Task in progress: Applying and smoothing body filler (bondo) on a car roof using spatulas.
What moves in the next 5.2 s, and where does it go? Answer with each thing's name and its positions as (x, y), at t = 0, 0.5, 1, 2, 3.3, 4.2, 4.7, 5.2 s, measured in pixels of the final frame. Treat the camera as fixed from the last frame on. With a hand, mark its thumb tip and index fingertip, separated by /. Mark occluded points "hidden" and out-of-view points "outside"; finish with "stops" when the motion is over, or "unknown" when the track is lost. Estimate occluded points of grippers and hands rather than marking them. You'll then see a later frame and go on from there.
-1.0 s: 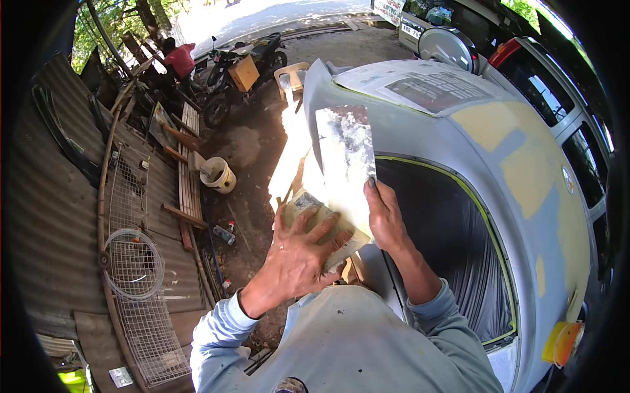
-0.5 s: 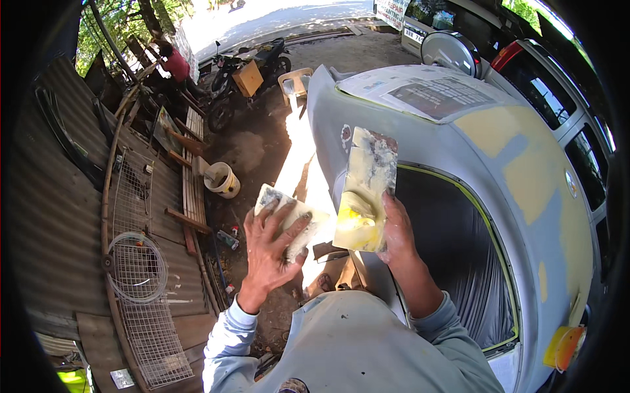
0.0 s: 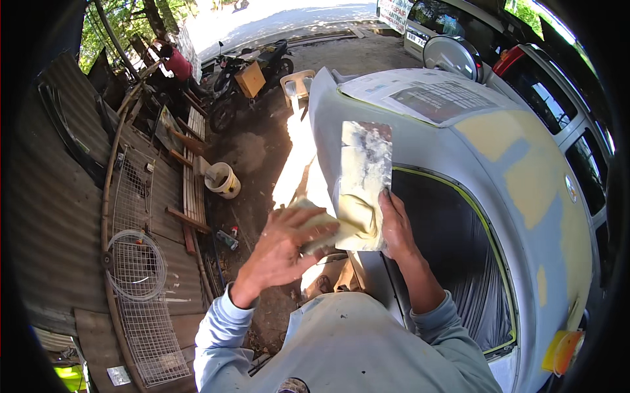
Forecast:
long metal spatula with filler: (364, 185) (368, 168) (358, 188) (402, 155) (368, 173) (375, 182) (367, 176) (386, 163)
short filler spreader: (315, 222) (320, 237) (293, 212) (323, 240) (324, 240) (333, 220) (342, 223) (330, 221)
left hand: (322, 250)/(336, 219) (334, 277)/(342, 245) (311, 253)/(316, 218) (335, 278)/(340, 248) (336, 273)/(348, 243) (338, 251)/(355, 223) (352, 263)/(368, 232) (330, 261)/(342, 226)
right hand: (382, 190)/(365, 196) (391, 175)/(371, 185) (377, 192)/(355, 186) (416, 168)/(389, 168) (393, 185)/(372, 182) (396, 194)/(372, 190) (383, 197)/(369, 204) (404, 181)/(384, 193)

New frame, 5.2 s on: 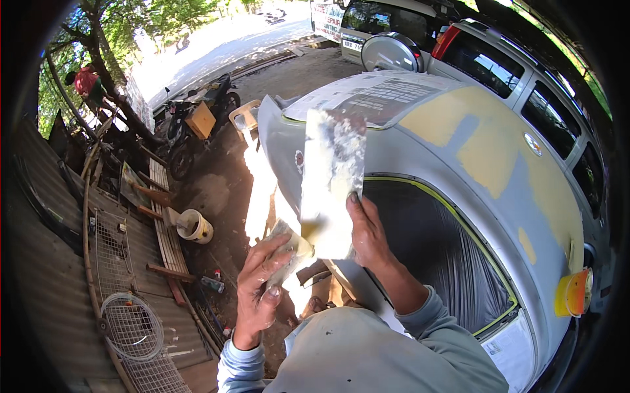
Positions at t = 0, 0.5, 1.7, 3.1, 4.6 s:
long metal spatula with filler: (332, 183) (323, 202) (313, 202) (536, 233) (566, 242)
short filler spreader: (289, 252) (281, 247) (285, 231) (491, 173) (545, 195)
left hand: (299, 288)/(302, 253) (295, 273)/(302, 246) (280, 260)/(287, 216) (486, 174)/(501, 168) (547, 189)/(547, 186)
right hand: (353, 195)/(337, 211) (339, 204)/(323, 201) (331, 204)/(319, 203) (548, 239)/(537, 231) (574, 246)/(568, 242)

